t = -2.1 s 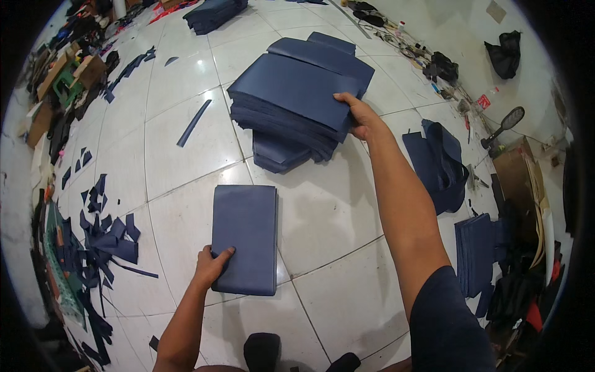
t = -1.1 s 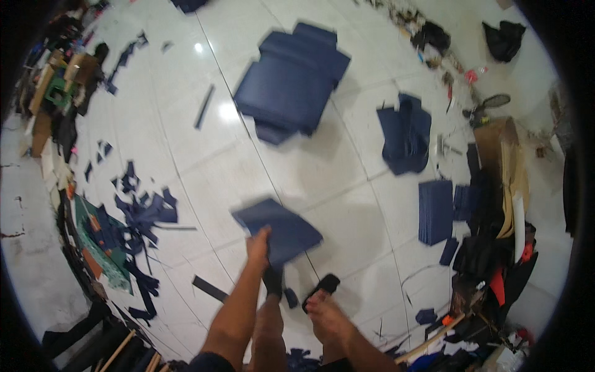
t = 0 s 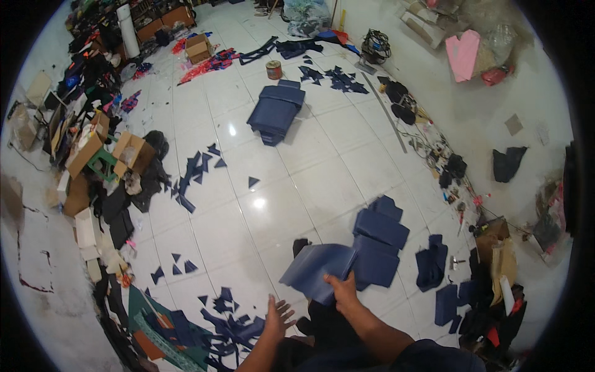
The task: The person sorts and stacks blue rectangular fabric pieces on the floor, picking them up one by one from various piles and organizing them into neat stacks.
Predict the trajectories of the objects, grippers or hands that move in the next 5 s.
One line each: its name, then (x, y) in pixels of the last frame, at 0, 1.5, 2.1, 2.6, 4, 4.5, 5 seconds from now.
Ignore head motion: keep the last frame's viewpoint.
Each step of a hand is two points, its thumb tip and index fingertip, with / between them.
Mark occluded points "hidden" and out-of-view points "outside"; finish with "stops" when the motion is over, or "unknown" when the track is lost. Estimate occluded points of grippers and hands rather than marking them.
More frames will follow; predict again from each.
bundle of blue rectangular fabric pieces: (319, 270) (273, 119) stops
left hand: (271, 296)/(285, 302) (246, 274)/(245, 273) (192, 256)/(195, 254) (277, 249)/(271, 245) (406, 364)/(406, 361) (441, 323)/(436, 317) (443, 322)/(438, 317)
right hand: (326, 276)/(338, 267) (298, 131)/(307, 135) (319, 282)/(325, 287) (315, 370)/outside (437, 349)/(435, 350) (455, 311)/(457, 309) (455, 310)/(457, 309)

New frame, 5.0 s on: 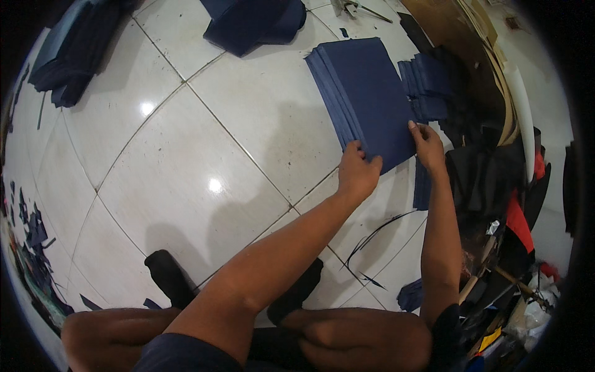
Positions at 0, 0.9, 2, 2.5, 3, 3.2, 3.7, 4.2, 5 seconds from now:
bundle of blue rectangular fabric pieces: (366, 102) (371, 104) (370, 94) (417, 102) (423, 112) (246, 127) (144, 156) (195, 148) (195, 148)
left hand: (378, 159)/(356, 145) (349, 81)/(315, 71) (373, 75)/(338, 59) (421, 99)/(404, 64) (428, 109)/(403, 58) (183, 101)/(184, 82) (97, 143)/(106, 138) (168, 93)/(159, 75) (365, 139)/(362, 135)
right hand: (411, 122)/(417, 129) (414, 112)/(418, 112) (410, 127)/(412, 124) (450, 124)/(445, 118) (450, 180)/(423, 147) (301, 187)/(302, 154) (181, 201)/(190, 175) (376, 164)/(383, 147) (365, 159)/(372, 147)

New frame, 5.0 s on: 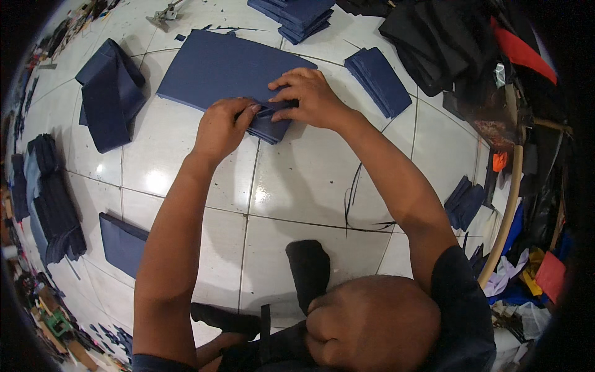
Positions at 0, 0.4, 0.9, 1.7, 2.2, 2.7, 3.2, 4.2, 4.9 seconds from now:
right hand: (275, 123)/(277, 103) (274, 123)/(278, 101) (272, 116)/(278, 102) (273, 117)/(279, 102) (272, 118)/(279, 103) (274, 118)/(280, 101) (269, 103)/(280, 101) (271, 111)/(280, 99) (271, 105)/(280, 97)

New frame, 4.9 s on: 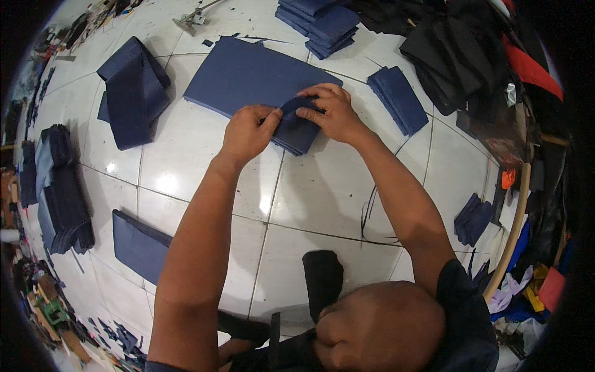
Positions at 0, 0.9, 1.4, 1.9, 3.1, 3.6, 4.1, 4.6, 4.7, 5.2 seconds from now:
left hand: (282, 114)/(277, 120) (286, 111)/(275, 120) (285, 110)/(275, 119) (285, 113)/(273, 121) (288, 106)/(275, 119) (283, 114)/(274, 119) (282, 108)/(274, 116) (282, 104)/(271, 101) (282, 104)/(272, 98) (276, 120)/(278, 115)
right hand: (298, 117)/(305, 110) (299, 128)/(307, 111) (297, 122)/(304, 102) (294, 112)/(304, 105) (299, 126)/(304, 99) (298, 111)/(305, 104) (296, 106)/(309, 89) (302, 109)/(307, 93) (303, 124)/(308, 107) (302, 132)/(306, 121)

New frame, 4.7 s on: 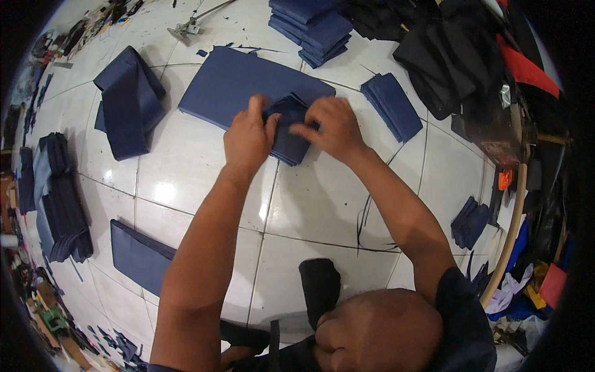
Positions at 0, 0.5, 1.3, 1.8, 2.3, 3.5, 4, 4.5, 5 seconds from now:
left hand: (275, 115)/(266, 108) (270, 130)/(272, 125) (275, 128)/(270, 125) (274, 119)/(267, 121) (274, 130)/(270, 126) (277, 123)/(272, 124) (277, 134)/(272, 130) (275, 123)/(269, 125) (274, 122)/(268, 125)
right hand: (297, 134)/(302, 117) (297, 142)/(301, 131) (295, 139)/(304, 133) (298, 144)/(305, 136) (293, 126)/(302, 129) (297, 145)/(303, 137) (293, 129)/(303, 132) (298, 144)/(308, 129) (299, 131)/(306, 124)

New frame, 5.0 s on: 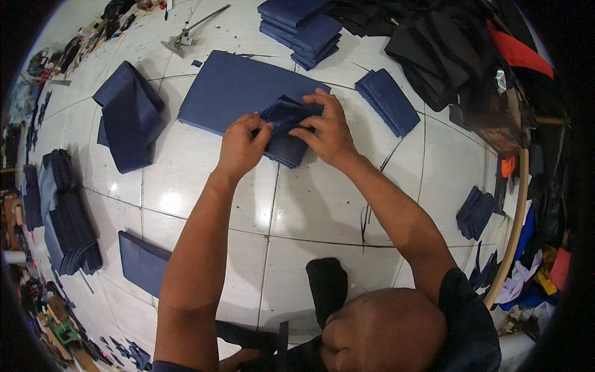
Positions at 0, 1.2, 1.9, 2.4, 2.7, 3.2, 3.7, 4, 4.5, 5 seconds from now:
left hand: (270, 126)/(266, 130) (264, 126)/(261, 120) (272, 134)/(267, 128) (264, 128)/(266, 124) (262, 135)/(268, 133) (271, 128)/(265, 125) (269, 134)/(270, 131) (273, 134)/(269, 127) (265, 127)/(264, 125) (275, 136)/(266, 133)
right hand: (296, 133)/(302, 127) (291, 136)/(299, 126) (285, 127)/(297, 122) (296, 153)/(303, 138) (296, 150)/(305, 143) (292, 138)/(302, 134) (291, 141)/(301, 134) (291, 127)/(301, 128) (293, 150)/(302, 143) (293, 121)/(302, 125)

